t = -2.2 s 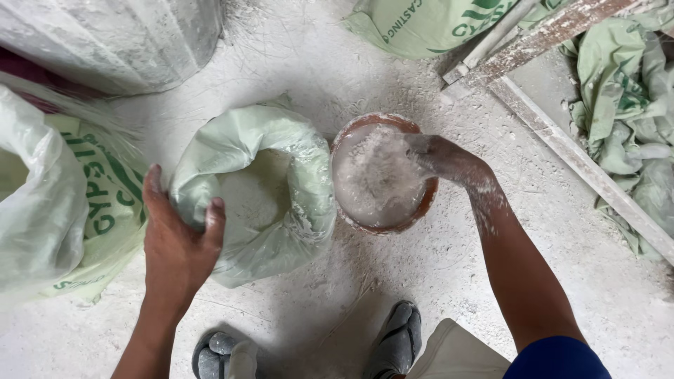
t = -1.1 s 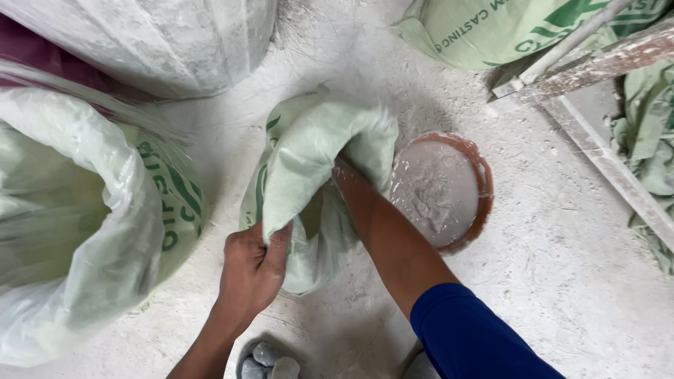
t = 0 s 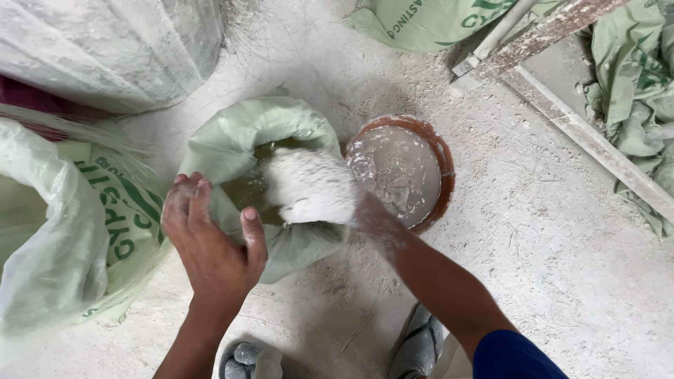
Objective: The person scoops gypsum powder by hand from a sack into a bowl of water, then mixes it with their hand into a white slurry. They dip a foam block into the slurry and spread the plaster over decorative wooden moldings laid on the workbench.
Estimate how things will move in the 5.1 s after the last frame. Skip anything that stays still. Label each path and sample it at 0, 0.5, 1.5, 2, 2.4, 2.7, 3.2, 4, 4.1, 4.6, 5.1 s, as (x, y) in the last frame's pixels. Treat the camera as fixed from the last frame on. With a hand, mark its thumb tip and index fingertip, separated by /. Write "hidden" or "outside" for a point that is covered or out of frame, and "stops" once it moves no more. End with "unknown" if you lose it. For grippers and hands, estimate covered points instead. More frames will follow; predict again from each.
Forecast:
small open light-green gypsum sack: (263, 184) (272, 191) (269, 202) (265, 193) (263, 194) (266, 196) (280, 203) (266, 197) (268, 196) (265, 200) (274, 205)
left hand: (244, 209)/(200, 181) (244, 205)/(204, 173) (247, 245)/(251, 243) (224, 226)/(221, 213) (218, 218)/(208, 211) (224, 218)/(196, 197) (251, 239)/(259, 221) (210, 218)/(210, 202) (212, 220)/(210, 206) (285, 209)/(277, 188) (275, 207)/(264, 185)
right hand: (289, 189)/(280, 173) (410, 143)/(397, 142) (248, 197)/(248, 187) (271, 194)/(262, 202) (385, 145)/(368, 149) (413, 151)/(400, 150) (287, 180)/(277, 174) (270, 228)/(273, 226) (271, 222)/(274, 217) (342, 197)/(342, 184) (417, 144)/(405, 142)

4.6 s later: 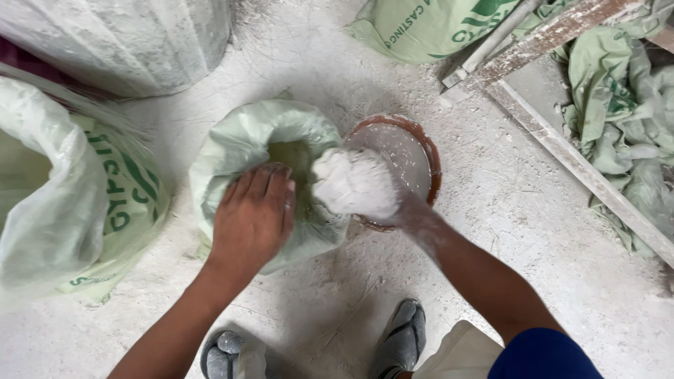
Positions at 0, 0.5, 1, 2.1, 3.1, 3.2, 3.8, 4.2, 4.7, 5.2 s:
small open light-green gypsum sack: (270, 179) (276, 183) (282, 185) (270, 175) (264, 175) (264, 175) (277, 182) (275, 178) (228, 160) (220, 152)
left hand: (287, 188)/(281, 169) (279, 184)/(270, 165) (251, 216)/(230, 193) (224, 201)/(218, 178) (217, 188)/(207, 174) (217, 188)/(205, 174) (251, 213)/(244, 192) (235, 210)/(226, 189) (166, 164)/(158, 158) (202, 214)/(207, 214)
right hand: (339, 189)/(340, 178) (410, 146)/(400, 146) (284, 187)/(276, 186) (239, 207)/(239, 207) (414, 134)/(402, 137) (420, 136)/(409, 139) (261, 179)/(259, 176) (236, 211)/(235, 208) (316, 157)/(303, 163) (404, 139)/(398, 149)

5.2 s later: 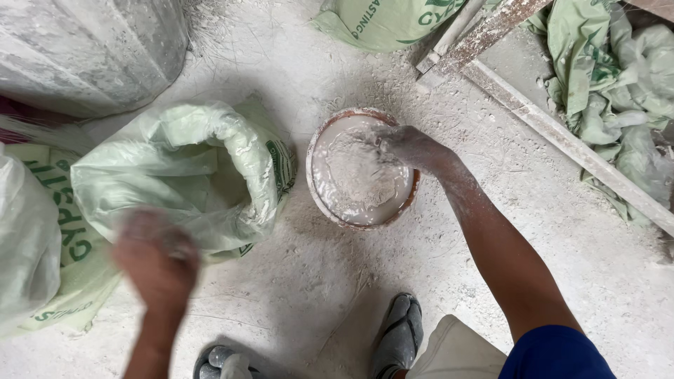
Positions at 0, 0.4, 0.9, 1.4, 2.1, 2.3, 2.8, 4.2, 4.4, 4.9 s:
orange plastic mixing bowl: (363, 167) (363, 167) (359, 169) (356, 172) (534, 209) hidden hidden hidden hidden hidden
left hand: (179, 240)/(183, 239) (282, 232)/(281, 204) (310, 203)/(303, 199) (311, 184)/(311, 199) (383, 212)/(359, 256) outside unknown
right hand: (382, 139)/(378, 149) (365, 173)/(359, 166) (409, 145)/(410, 142) (403, 148)/(396, 157) (576, 188)/(545, 196) outside unknown

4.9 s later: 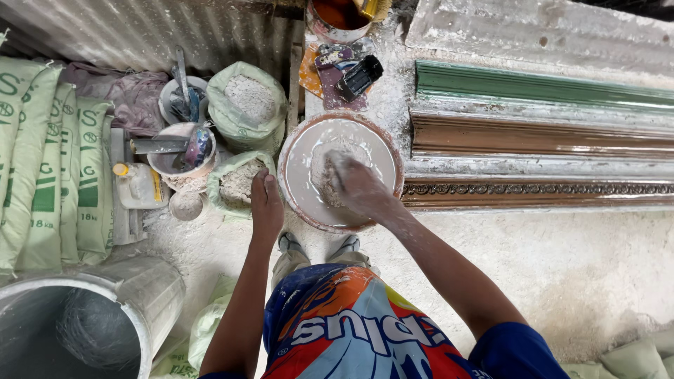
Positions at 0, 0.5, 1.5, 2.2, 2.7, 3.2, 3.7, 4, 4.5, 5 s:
orange plastic mixing bowl: (340, 172) (340, 172) (340, 172) (334, 171) (318, 171) (320, 166) (328, 163) stops
left hand: (269, 178)/(267, 170) (268, 179)/(267, 171) (270, 177)/(270, 169) (279, 187)/(260, 180) (292, 222)/(287, 223) (310, 221)/(308, 224) (289, 198)/(270, 200) (292, 191)/(268, 192) stops
right hand: (333, 172)/(328, 164) (364, 176)/(360, 163) (369, 151)/(380, 154) (362, 119)/(353, 107) (331, 112)/(325, 107) (316, 103)/(314, 101) (336, 96)/(330, 89) (347, 111)/(344, 104) (353, 114)/(346, 110) (352, 116)/(346, 112)

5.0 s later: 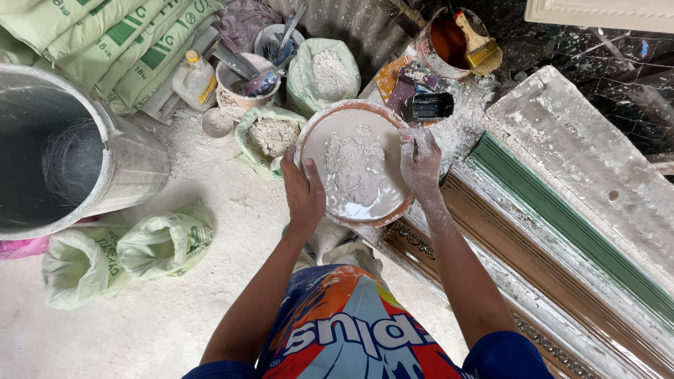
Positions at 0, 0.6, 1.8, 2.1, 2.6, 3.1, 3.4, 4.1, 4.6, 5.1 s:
small open light-green gypsum sack: (164, 243) (164, 243) (164, 243) (164, 243) (164, 243) (178, 250) (180, 259) (180, 256) (175, 252) (169, 247)
orange plastic mixing bowl: (356, 163) (356, 163) (360, 147) stops
left hand: (309, 159)/(293, 147) (308, 158)/(293, 147) (318, 264)/(297, 248) (289, 273)/(269, 262) (176, 306)/(165, 308) (163, 256)/(166, 260) (186, 278)/(189, 274) (178, 267)/(181, 264) (155, 260)/(157, 260) (161, 268)/(180, 253)
right hand: (406, 139)/(403, 133) (405, 138)/(402, 133) (378, 249)/(386, 252) (350, 247)/(356, 247) (233, 266)/(232, 258) (201, 248)/(204, 245) (196, 229)/(195, 224) (205, 248)/(205, 245) (189, 251)/(189, 249) (161, 263)/(165, 258)

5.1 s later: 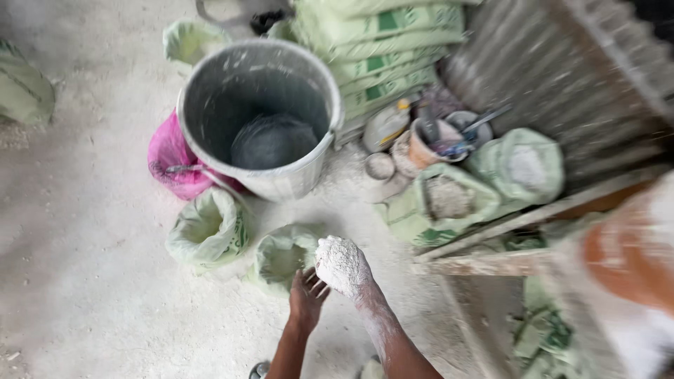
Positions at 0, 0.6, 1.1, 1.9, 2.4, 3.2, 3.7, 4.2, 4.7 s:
orange plastic mixing bowl: (637, 251) (637, 251) (637, 251) (622, 241) (618, 235) (622, 249) (625, 252) (653, 254) (649, 254)
left hand: (298, 270)/(316, 266) (477, 243)/(496, 245) (524, 219)/(523, 221) (552, 233)/(534, 222) (557, 220)/(530, 209) (609, 210)/(561, 196) stops
right hand: (323, 262)/(326, 260) (652, 232)/(645, 230) outside outside outside outside outside outside outside

